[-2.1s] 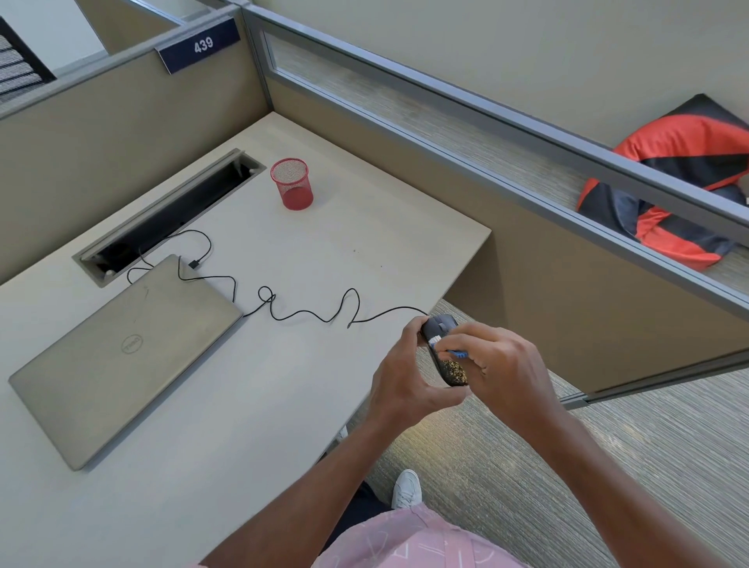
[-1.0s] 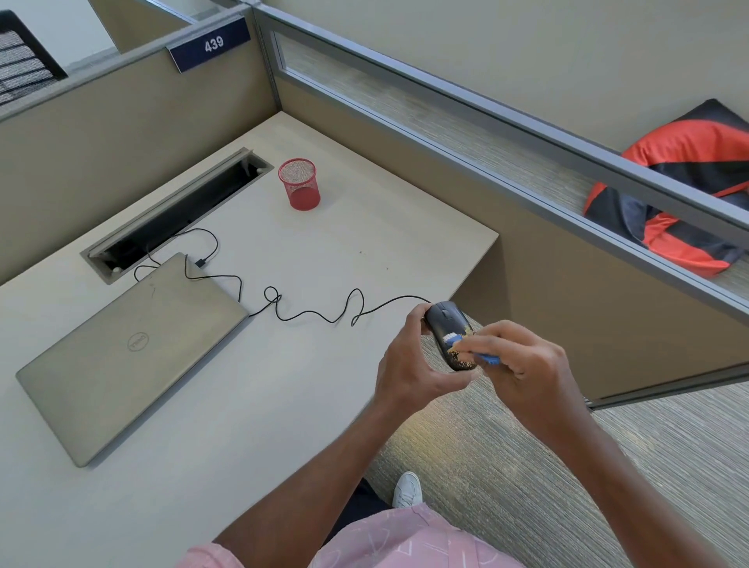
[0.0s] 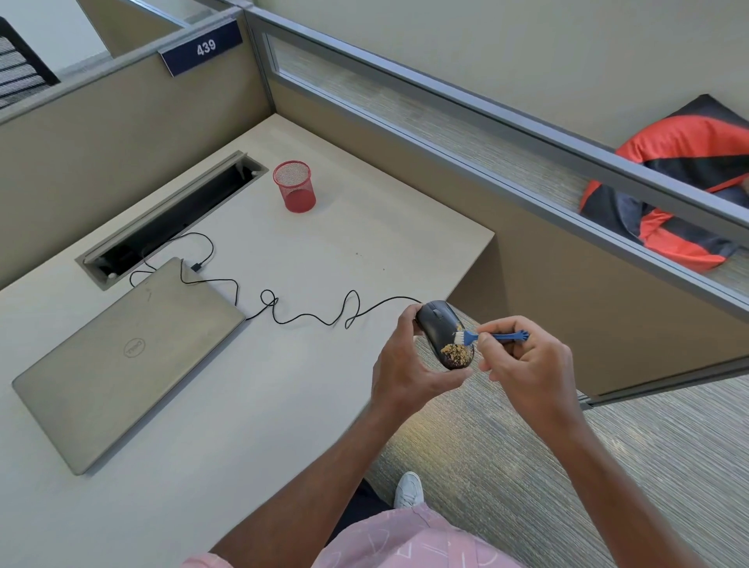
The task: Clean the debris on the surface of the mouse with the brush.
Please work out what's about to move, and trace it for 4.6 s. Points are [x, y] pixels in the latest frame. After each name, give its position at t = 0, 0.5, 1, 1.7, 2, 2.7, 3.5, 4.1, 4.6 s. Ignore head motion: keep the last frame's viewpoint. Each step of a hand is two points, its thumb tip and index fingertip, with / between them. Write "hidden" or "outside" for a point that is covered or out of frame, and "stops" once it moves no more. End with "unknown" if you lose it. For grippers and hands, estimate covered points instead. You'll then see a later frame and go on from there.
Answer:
small blue brush: [491, 337] [489, 328] [482, 318] [491, 318] [502, 328] [476, 343] [484, 341] [471, 356] [464, 367]
left hand: [472, 368]/[425, 310] [473, 372]/[425, 311] [472, 377]/[427, 315] [471, 378]/[425, 317] [468, 377]/[422, 317] [469, 375]/[419, 315] [468, 374]/[419, 314] [462, 376]/[417, 315] [458, 376]/[418, 317]
right hand: [484, 336]/[481, 336] [484, 327]/[483, 329] [481, 316]/[479, 319] [489, 316]/[486, 319] [498, 325]/[496, 327] [469, 348]/[467, 343] [477, 347]/[474, 342] [465, 361]/[461, 351] [459, 373]/[454, 364]

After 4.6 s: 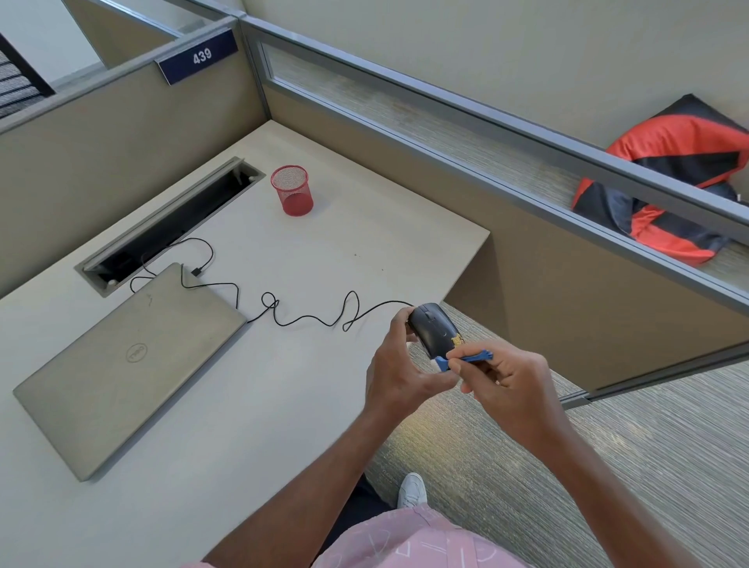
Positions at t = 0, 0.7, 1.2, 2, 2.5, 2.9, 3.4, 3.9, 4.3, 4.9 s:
small blue brush: [465, 360] [501, 349] [486, 354] [489, 349] [480, 354] [489, 347] [489, 341] [485, 341] [499, 334] [485, 331]
right hand: [460, 365]/[455, 357] [498, 358]/[492, 351] [483, 360]/[477, 350] [489, 355]/[482, 352] [479, 361]/[472, 356] [486, 352]/[482, 346] [488, 347]/[485, 340] [483, 346]/[480, 341] [496, 337]/[494, 334] [482, 333]/[480, 331]

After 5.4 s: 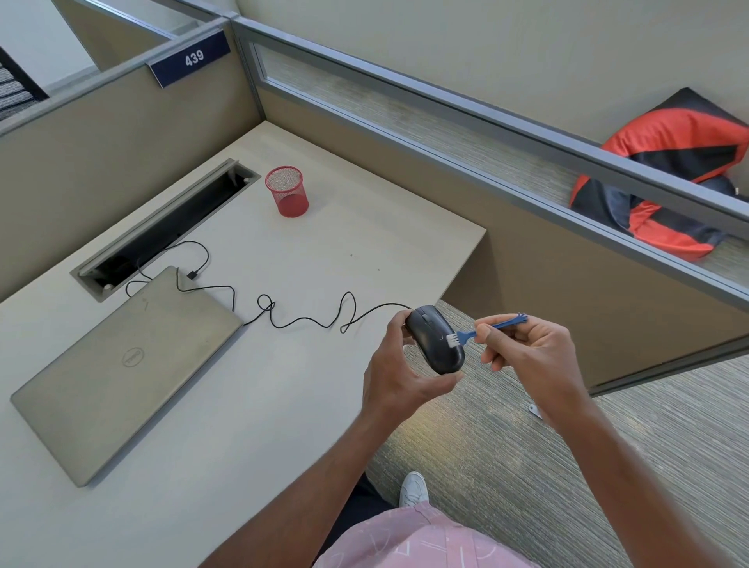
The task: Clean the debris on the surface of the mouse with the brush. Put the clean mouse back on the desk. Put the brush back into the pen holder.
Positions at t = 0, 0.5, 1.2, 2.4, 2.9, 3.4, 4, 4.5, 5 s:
black wired mouse: [435, 340] [434, 344] [430, 341] [386, 287] [356, 247] [348, 259] stops
small blue brush: [486, 330] [495, 326] [483, 357] [440, 318] [397, 290] [382, 273] [373, 264] [373, 252] [335, 186]
left hand: [463, 374]/[414, 315] [464, 379]/[415, 319] [457, 375]/[409, 317] [408, 308]/[364, 267] [376, 260]/[331, 238] [367, 264]/[323, 251] [365, 268]/[322, 252] [367, 271]/[317, 252] [353, 283]/[300, 261]
right hand: [479, 332]/[478, 331] [490, 326]/[489, 325] [482, 363]/[478, 358] [433, 319]/[435, 318] [397, 289]/[396, 286] [385, 276]/[381, 277] [378, 266]/[373, 267] [374, 254]/[374, 257] [330, 192]/[332, 188]

